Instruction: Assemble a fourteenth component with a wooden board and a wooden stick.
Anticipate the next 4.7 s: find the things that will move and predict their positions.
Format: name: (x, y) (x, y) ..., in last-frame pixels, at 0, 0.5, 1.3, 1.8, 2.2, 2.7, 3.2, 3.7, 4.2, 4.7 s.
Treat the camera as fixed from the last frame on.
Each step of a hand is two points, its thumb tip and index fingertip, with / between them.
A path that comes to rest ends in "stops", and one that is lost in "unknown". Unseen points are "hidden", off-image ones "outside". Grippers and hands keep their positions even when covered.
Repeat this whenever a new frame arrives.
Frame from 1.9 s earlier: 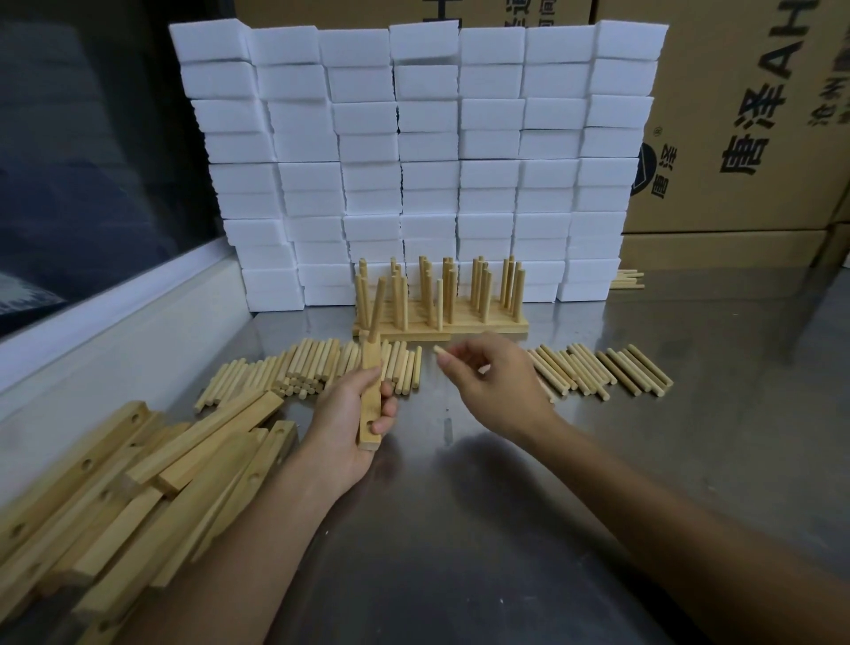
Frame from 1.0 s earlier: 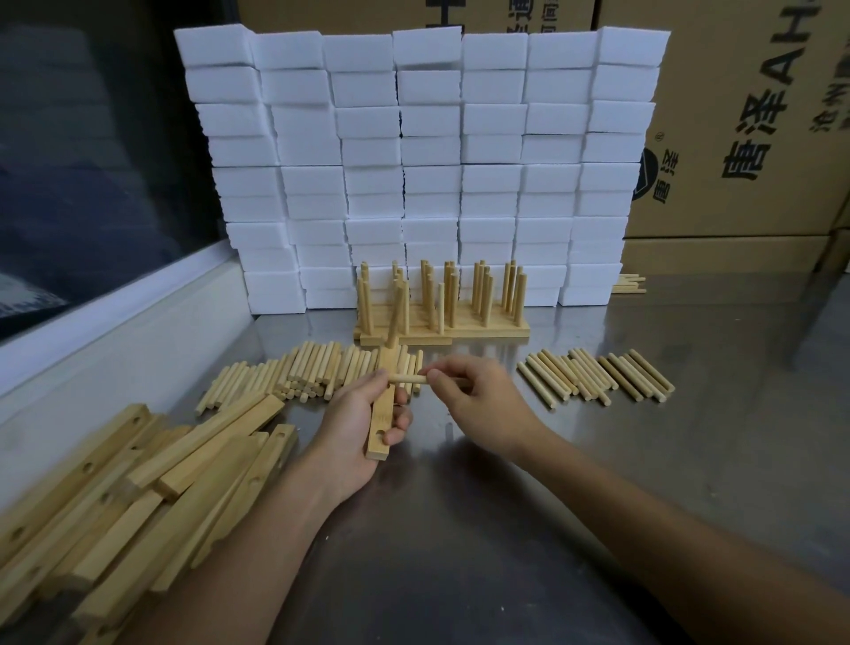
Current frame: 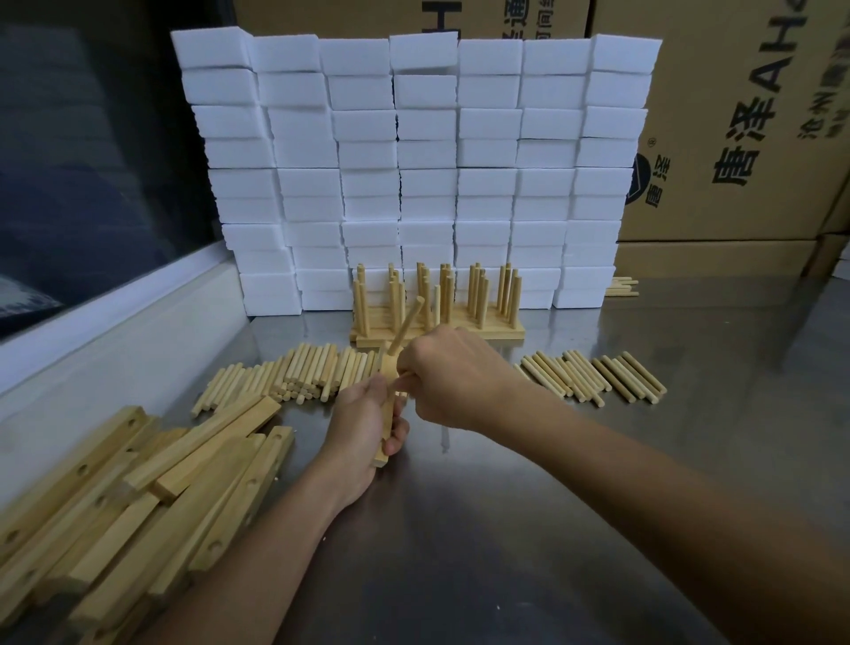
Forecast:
wooden board with holes and a peg: (388, 407) (392, 404) (386, 401) (370, 396) (366, 394) (367, 394) (366, 394) (367, 394) (358, 394) (359, 393)
short wooden dowel: (402, 382) (401, 385) (403, 389) (395, 375) (387, 358) (391, 356) (390, 356) (387, 357) (373, 354) (379, 356)
short wooden dowel: (414, 375) (414, 375) (414, 375) (414, 375) (414, 375) (413, 372) (422, 370) (454, 383) (430, 376) (405, 393)
left hand: (381, 378)/(403, 393) (379, 378)/(407, 390) (378, 380)/(403, 389) (369, 371)/(391, 372) (363, 373)/(384, 374) (364, 371)/(384, 374) (363, 369)/(386, 370) (364, 368)/(386, 367) stops
right hand: (396, 378)/(415, 380) (396, 372)/(424, 387) (404, 375)/(431, 388) (385, 361)/(403, 360) (433, 381)/(437, 359) (406, 373)/(411, 357) (424, 386)/(433, 379) (425, 361)/(457, 403) (408, 370)/(415, 384) (416, 387)/(421, 388)

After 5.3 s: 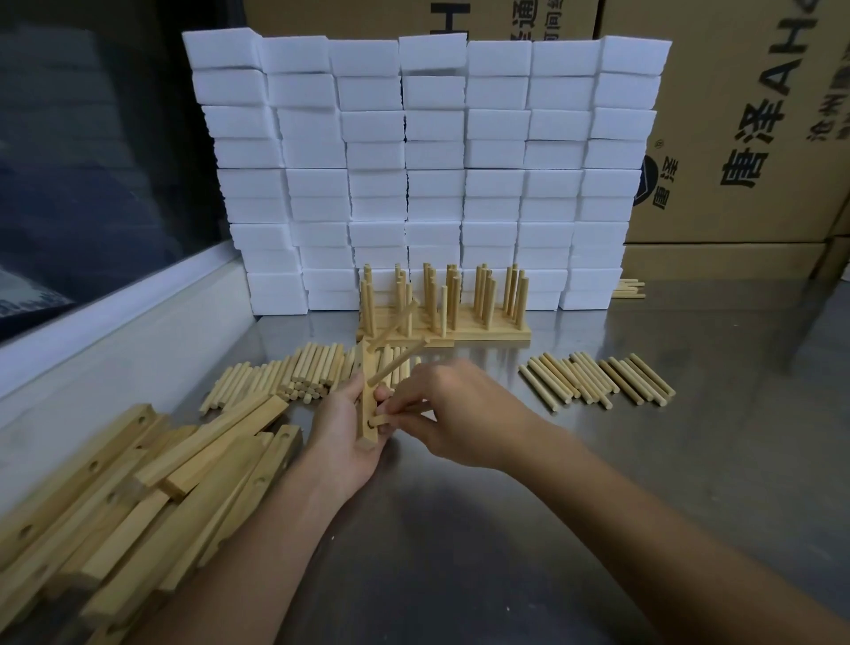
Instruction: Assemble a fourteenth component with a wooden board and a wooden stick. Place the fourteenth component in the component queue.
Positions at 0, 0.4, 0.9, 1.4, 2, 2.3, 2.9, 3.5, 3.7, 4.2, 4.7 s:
wooden board with holes and a peg: (368, 392) (371, 394) (371, 395) (370, 396) (370, 395) (373, 391) (392, 383) (493, 344) (508, 338) (487, 341) (492, 341)
short wooden dowel: (397, 362) (404, 365) (409, 368) (407, 367) (386, 374) (389, 373) (415, 340) (503, 312) (517, 304) (497, 309) (497, 310)
short wooden dowel: (398, 414) (389, 415) (386, 418) (388, 417) (391, 416) (392, 415) (461, 357) (548, 314) (559, 306) (533, 309) (532, 310)
left hand: (368, 368)/(386, 370) (370, 369)/(389, 366) (369, 368)/(389, 367) (365, 371)/(386, 368) (364, 372)/(376, 361) (363, 373)/(383, 367) (388, 374)/(395, 366) (397, 381)/(410, 381) (388, 388)/(400, 387) stops
right hand: (387, 415)/(385, 415) (387, 409)/(383, 412) (387, 418)/(396, 423) (386, 421)/(392, 422) (382, 413)/(407, 424) (385, 406)/(399, 412) (423, 380)/(436, 396) (520, 345)/(528, 348) (540, 339)/(546, 340) (522, 339)/(531, 340) (534, 324)/(535, 327)

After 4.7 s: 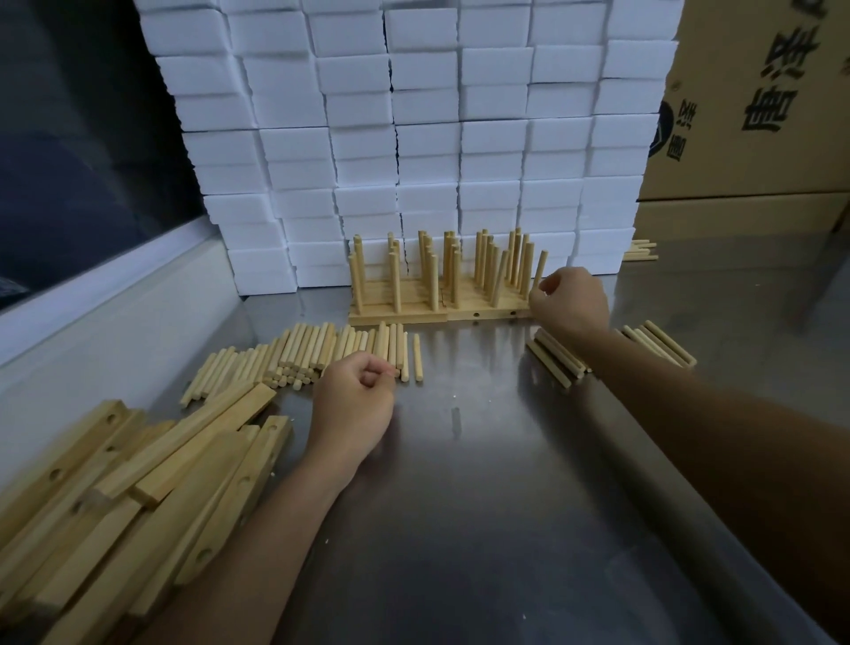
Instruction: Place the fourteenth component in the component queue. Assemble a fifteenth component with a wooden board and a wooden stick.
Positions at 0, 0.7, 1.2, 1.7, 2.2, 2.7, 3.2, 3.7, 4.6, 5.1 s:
wooden board with holes: (175, 439) (175, 439) (239, 387) (281, 382) (340, 375) (399, 397) (409, 397) (399, 396) (403, 397) (419, 402)
short wooden dowel: hidden hidden hidden hidden hidden hidden (525, 339) (500, 324) (493, 339) (484, 349)
left hand: (385, 371)/(399, 371) (365, 355)/(363, 359) (237, 395)/(222, 378) (264, 316)/(264, 332) (364, 283)/(370, 268) (399, 352)/(407, 339) (426, 362)/(421, 351) (408, 350)/(424, 360) (426, 382)/(424, 349) (444, 391)/(442, 337)
right hand: (541, 293)/(542, 295) (508, 346)/(505, 344) (507, 347)/(503, 348) (508, 344)/(504, 343) (494, 359)/(501, 334) (515, 354)/(519, 362) (531, 361)/(518, 331) (493, 326)/(495, 336) (475, 333)/(487, 343) (466, 345)/(473, 350)

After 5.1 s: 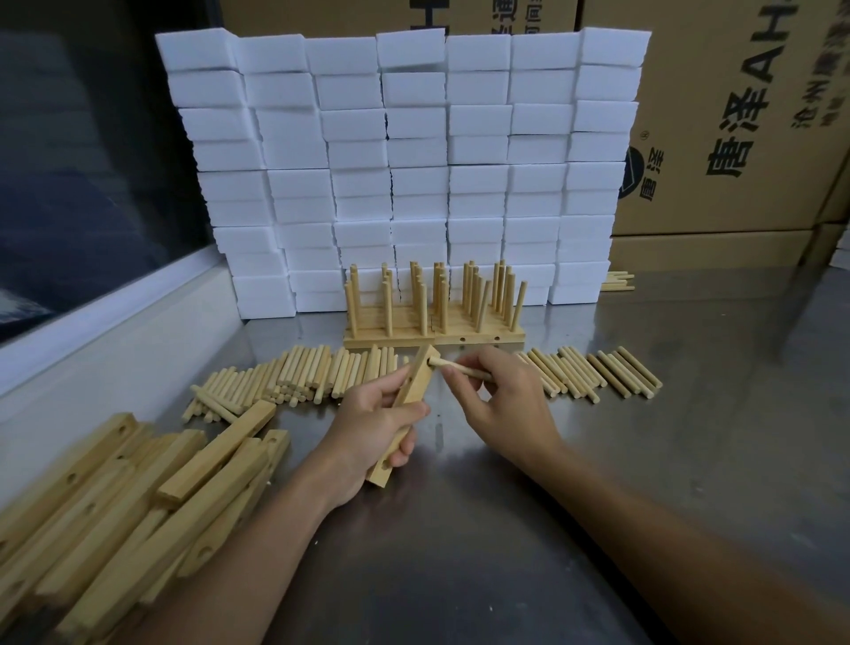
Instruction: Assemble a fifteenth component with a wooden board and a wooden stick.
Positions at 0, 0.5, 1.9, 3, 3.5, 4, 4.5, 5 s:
wooden board with holes: (402, 416) (404, 406) (393, 398) (366, 404) (370, 391) (371, 392) (381, 390) (384, 391)
short wooden dowel: (464, 370) (446, 370) (445, 371) (342, 328) (371, 317) (371, 316) (391, 318) (393, 318)
short wooden dowel: hidden hidden hidden (500, 369) (500, 361) (470, 348) (481, 368) (480, 347)
left hand: (428, 409)/(427, 358) (414, 409)/(417, 351) (399, 407)/(398, 355) (364, 384)/(387, 375) (370, 388)/(389, 383) (373, 384)/(390, 384) (385, 383)/(398, 372) (392, 393)/(403, 371)
right hand: (447, 366)/(454, 370) (445, 370)/(457, 380) (467, 332)/(445, 365) (504, 386)/(496, 367) (483, 349)/(485, 371) (488, 374)/(473, 343) (454, 362)/(488, 386) (469, 351)/(475, 361)

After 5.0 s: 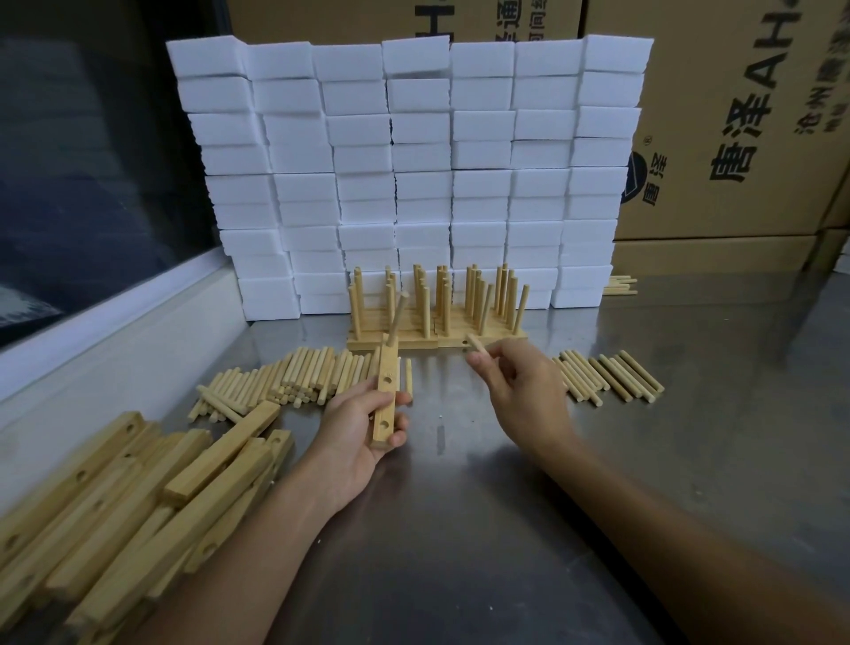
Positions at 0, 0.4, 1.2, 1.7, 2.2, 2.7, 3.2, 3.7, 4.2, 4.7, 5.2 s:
wooden board with holes: (386, 392) (393, 393) (404, 388) (408, 389) (406, 389) (401, 385) (379, 391) (379, 388) (375, 390) (365, 399) (361, 395)
short wooden dowel: (396, 321) (414, 322) (451, 340) (466, 354) (466, 353) (452, 342) (401, 324) (384, 314) (388, 320) (367, 321) (366, 319)
short wooden dowel: (482, 350) (423, 371) (424, 384) (428, 392) (425, 390) (426, 388) (404, 362) (387, 349) (390, 352) (370, 355) (374, 356)
short wooden dowel: hidden (540, 377) (540, 377) (540, 377) (540, 377) (540, 377) (529, 376) (520, 376) (512, 377) (512, 347) (518, 345)
left hand: (395, 395)/(406, 373) (401, 397)/(415, 378) (411, 400)/(424, 376) (409, 406)/(426, 376) (409, 404)/(428, 374) (407, 400)/(421, 374) (385, 395)/(395, 378) (382, 383)/(395, 372) (380, 386)/(391, 375) (364, 381)/(377, 383) (359, 381)/(382, 379)
right hand: (471, 354)/(477, 363) (431, 377)/(426, 368) (415, 379)/(437, 396) (425, 380)/(431, 412) (424, 376)/(440, 410) (412, 383)/(428, 406) (506, 377)/(523, 362) (532, 381)/(532, 383) (516, 374)/(532, 380) (498, 340)/(498, 364) (510, 333)/(498, 352)

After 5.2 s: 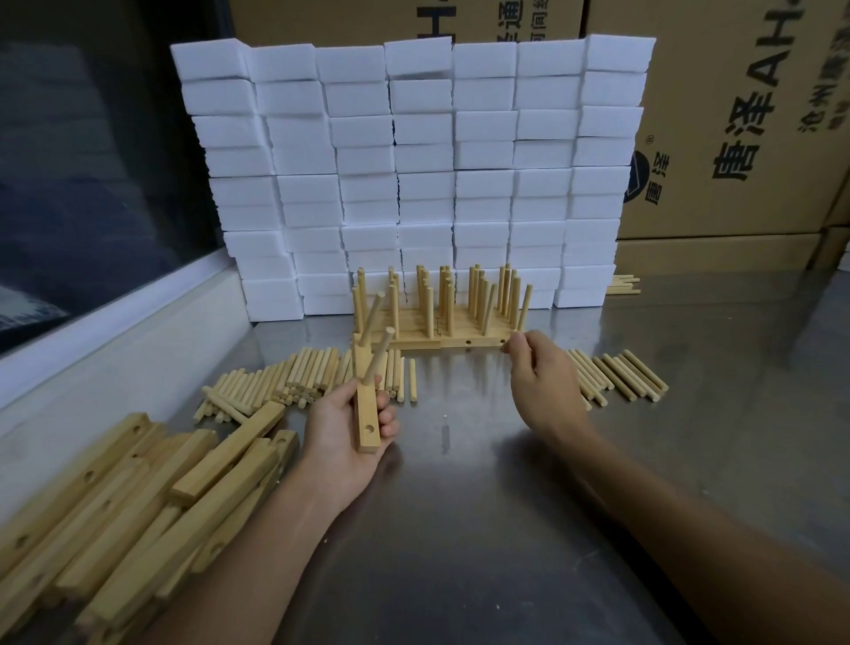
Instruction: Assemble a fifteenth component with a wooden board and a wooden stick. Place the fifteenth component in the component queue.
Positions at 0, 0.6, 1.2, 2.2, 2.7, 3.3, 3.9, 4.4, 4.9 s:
wooden board with holes: (365, 395) (356, 400) (368, 401) (369, 403) (379, 381) (390, 381) (483, 346) (479, 348) (475, 348)
short wooden dowel: (371, 319) (371, 328) (397, 332) (384, 329) (369, 314) (371, 319) (450, 319) stops
short wooden dowel: (379, 356) (380, 362) (403, 372) (398, 365) (405, 341) (418, 339) (486, 315) stops
short wooden dowel: (522, 344) (416, 415) (394, 436) (405, 415) (447, 367) (464, 359) (524, 313) stops
left hand: (363, 381)/(387, 379) (346, 367)/(378, 377) (361, 365)/(383, 390) (355, 368)/(397, 384) (376, 368)/(389, 369) (394, 375)/(400, 374) (386, 389)/(395, 400) stops
right hand: (514, 333)/(502, 352) (404, 414)/(408, 422) (383, 436)/(382, 442) (392, 431)/(386, 438) (426, 373)/(427, 396) (433, 395)/(434, 391) (516, 345)/(525, 340) (518, 343)/(529, 346) (473, 364)/(477, 372)

